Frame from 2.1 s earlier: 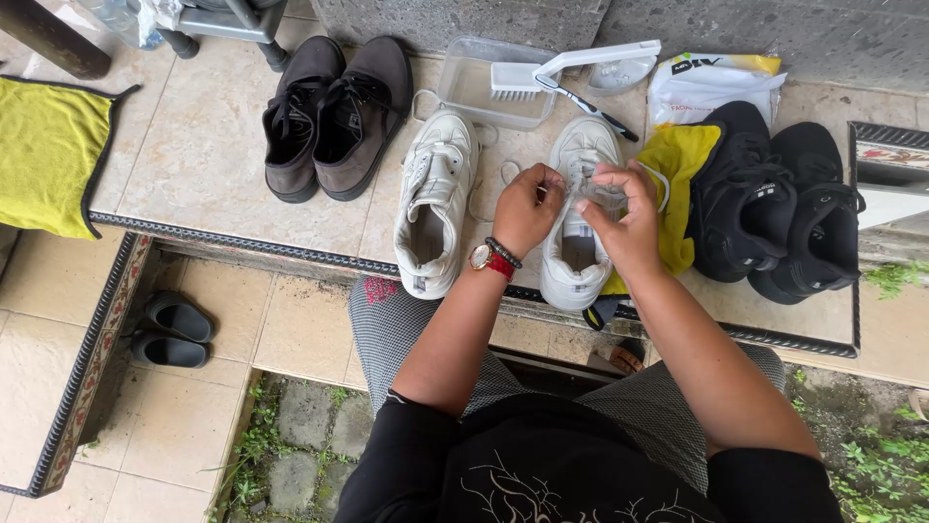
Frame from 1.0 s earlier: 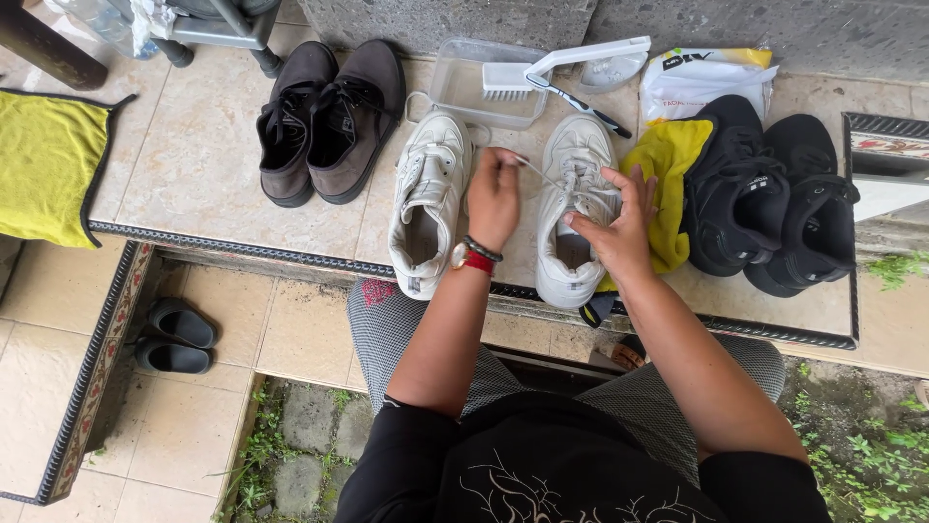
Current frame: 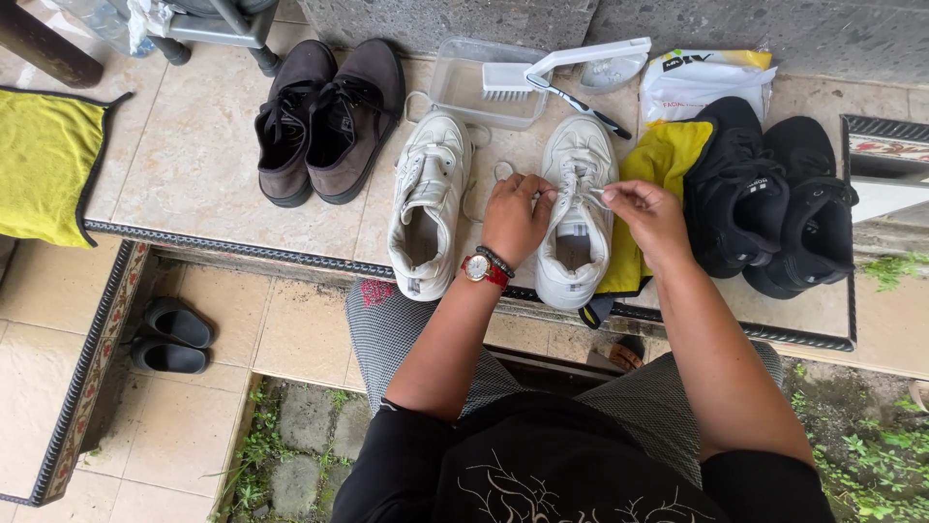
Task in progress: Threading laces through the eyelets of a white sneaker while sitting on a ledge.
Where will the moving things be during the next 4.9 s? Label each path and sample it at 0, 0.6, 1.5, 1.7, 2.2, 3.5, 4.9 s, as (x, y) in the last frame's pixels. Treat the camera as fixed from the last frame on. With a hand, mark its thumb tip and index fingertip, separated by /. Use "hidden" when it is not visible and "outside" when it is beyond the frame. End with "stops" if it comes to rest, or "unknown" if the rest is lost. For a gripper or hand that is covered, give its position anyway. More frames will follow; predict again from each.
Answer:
left hand: (551, 194)/(547, 194) (529, 191)/(527, 192) (552, 197)/(550, 196) (552, 198)/(550, 196) (545, 196)/(541, 196) (547, 187)/(545, 196) (545, 186)/(545, 197)

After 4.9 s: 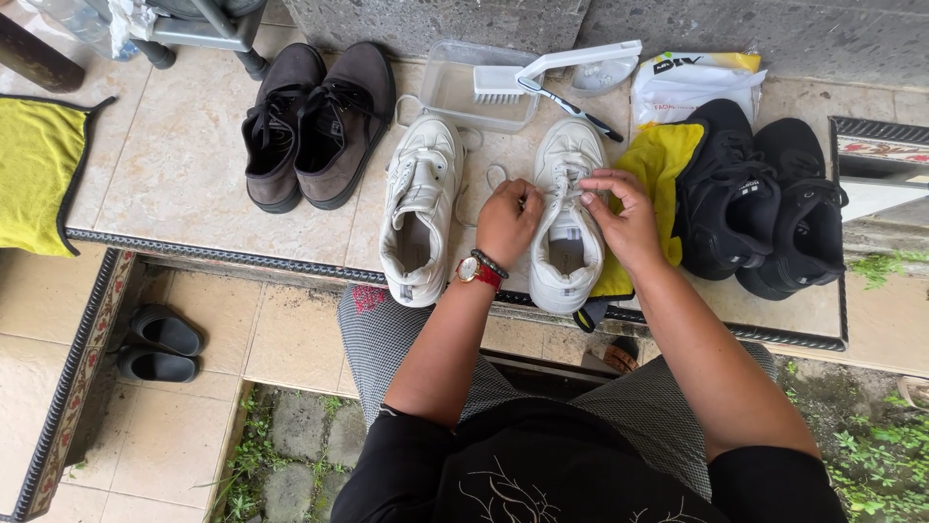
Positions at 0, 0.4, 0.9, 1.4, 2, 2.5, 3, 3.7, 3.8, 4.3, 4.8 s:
white shoelace: (566, 190) (565, 190) (557, 191) (551, 182) (557, 188) (555, 184) (553, 169) (558, 173) (561, 169) (569, 163) (561, 178)
left hand: (536, 190)/(536, 201) (548, 191)/(541, 199) (529, 203)/(525, 219) (528, 195)/(514, 166) (544, 195)/(543, 186) (536, 153)/(529, 171) (543, 148)/(537, 166) (535, 154)/(530, 169) (524, 154)/(519, 171) (517, 140)/(506, 162) (533, 148)/(537, 147)
right hand: (583, 196)/(582, 183) (579, 203)/(584, 184) (578, 213)/(584, 188) (575, 214)/(582, 188) (572, 216)/(581, 190) (570, 214)/(582, 185) (558, 158)/(559, 162) (572, 146)/(572, 159) (594, 138)/(590, 150) (612, 148)/(609, 155) (580, 213)/(591, 194)

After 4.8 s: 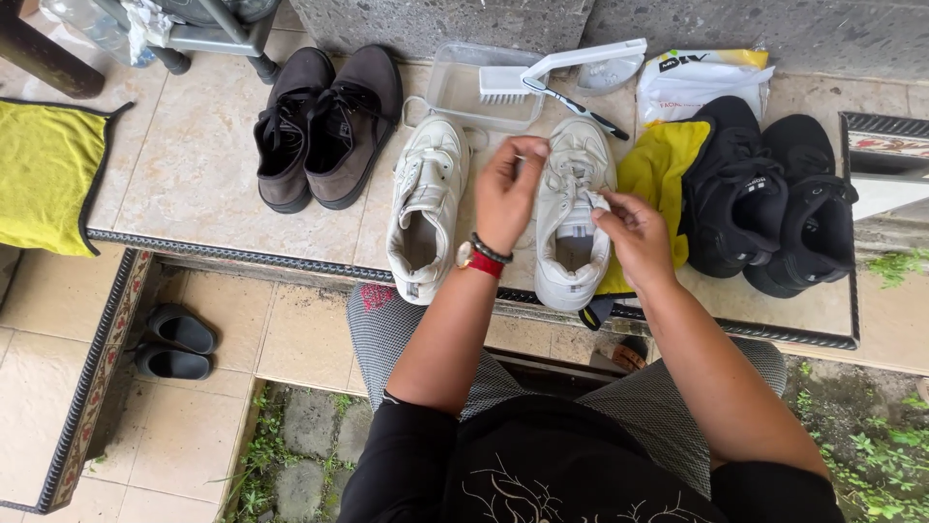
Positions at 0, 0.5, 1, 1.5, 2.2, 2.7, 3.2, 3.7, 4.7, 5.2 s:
white shoelace: (568, 177) (580, 183) (581, 183) (583, 183) (587, 186) (590, 187) (589, 190) (576, 188) stops
left hand: (540, 148)/(544, 147) (583, 193)/(591, 188) (588, 197)/(581, 175) (589, 197)/(580, 181) (591, 196)/(581, 189) (588, 195)/(588, 184) (526, 162)/(531, 133) (516, 157)/(528, 140) (552, 170)/(560, 157) (541, 195)/(557, 175)
right hand: (587, 212)/(598, 193) (605, 207)/(605, 195) (605, 205)/(607, 197) (605, 207)/(605, 196) (604, 206)/(603, 196) (604, 195)/(604, 192) (707, 161)/(699, 172) (602, 203)/(600, 201) (601, 203)/(602, 198) (633, 185)/(628, 177)

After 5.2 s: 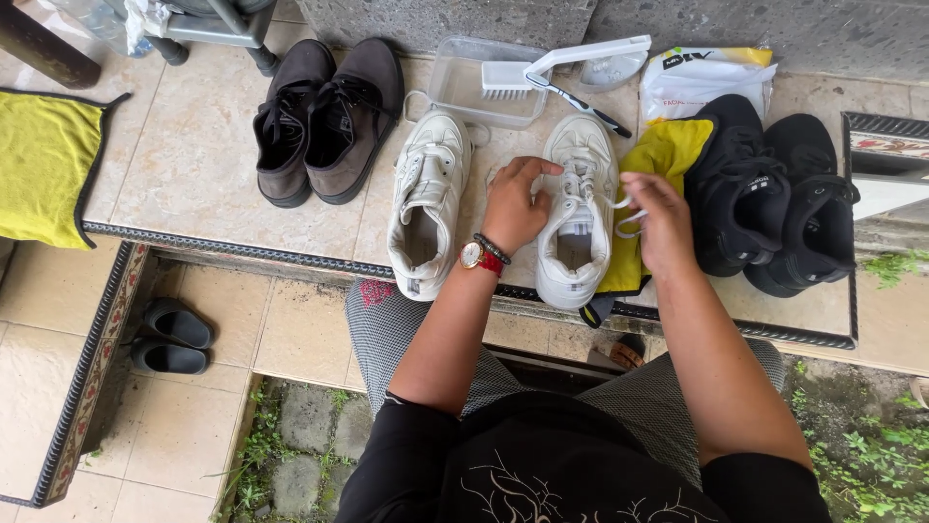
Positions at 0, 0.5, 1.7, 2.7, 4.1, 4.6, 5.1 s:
white shoelace: (584, 185) (582, 187) (579, 182) (588, 189) (632, 187) (618, 187) (590, 177)
left hand: (542, 193)/(559, 172) (566, 187)/(569, 180) (562, 224)/(555, 190) (571, 224)/(555, 192) (639, 229)/(621, 205) (601, 183)/(602, 185) (559, 162)/(577, 157)
right hand: (634, 183)/(630, 175) (598, 203)/(600, 193) (572, 228)/(598, 182) (613, 212)/(616, 205) (680, 190)/(660, 151) (626, 217)/(643, 175) (609, 203)/(613, 175)

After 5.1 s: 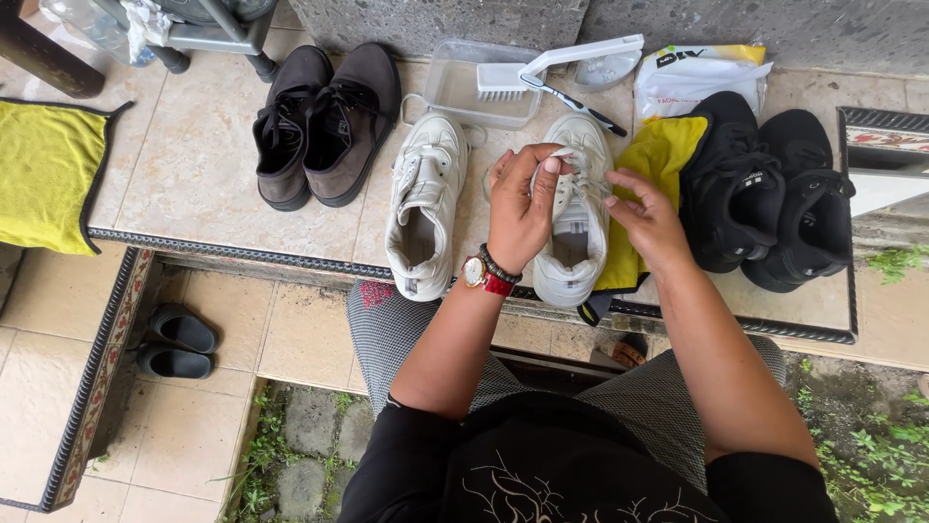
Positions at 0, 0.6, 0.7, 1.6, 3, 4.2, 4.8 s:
white shoelace: (581, 174) (592, 176) (593, 177) (571, 188) (566, 191) (580, 191) (579, 191)
left hand: (550, 160)/(568, 155) (564, 173)/(565, 177) (569, 174)/(568, 182) (552, 208)/(550, 201) (484, 170)/(494, 166) (535, 204)/(538, 202) (547, 211)/(552, 201)
right hand: (603, 201)/(607, 174) (622, 171)/(625, 164) (609, 173)/(617, 153) (579, 202)/(579, 194) (591, 201)/(603, 188) (625, 177)/(629, 176) (598, 200)/(603, 181)

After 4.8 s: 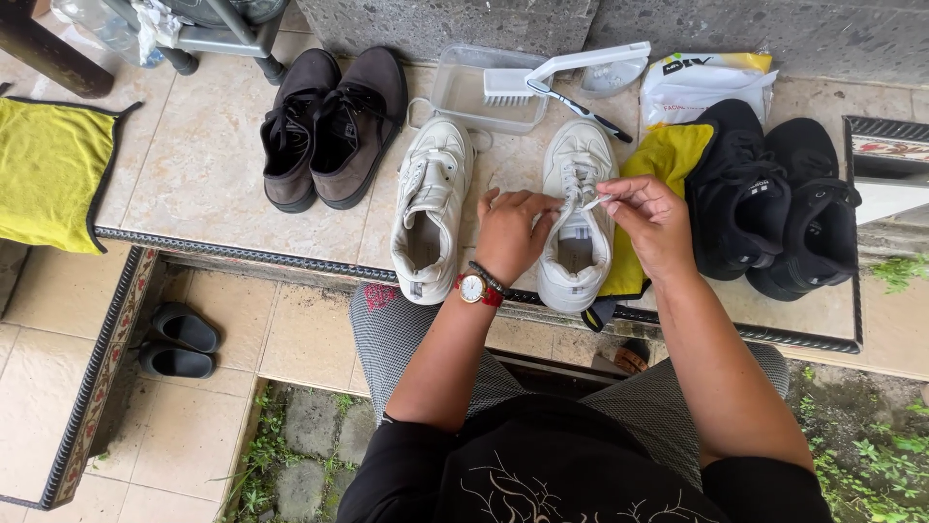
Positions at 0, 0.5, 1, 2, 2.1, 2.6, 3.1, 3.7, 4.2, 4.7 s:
white shoelace: (584, 196) (581, 198) (569, 196) (575, 196) (574, 197) (575, 196) (571, 197) (574, 190) (579, 178) (597, 173)
left hand: (551, 216)/(557, 206) (544, 212)/(544, 210) (493, 200)/(490, 195) (549, 213)/(548, 209) (543, 213)/(542, 210) (545, 212)/(544, 211) (552, 229)/(546, 211) (553, 221)/(562, 192) (571, 184)/(574, 167) (593, 197)/(603, 170)
right hand: (603, 206)/(608, 187) (604, 201)/(610, 186) (606, 197)/(600, 183) (587, 205)/(594, 195) (590, 211)/(605, 196) (599, 218)/(606, 209) (598, 233)/(607, 208) (603, 234)/(612, 211) (600, 233)/(611, 211) (602, 190)/(604, 189)

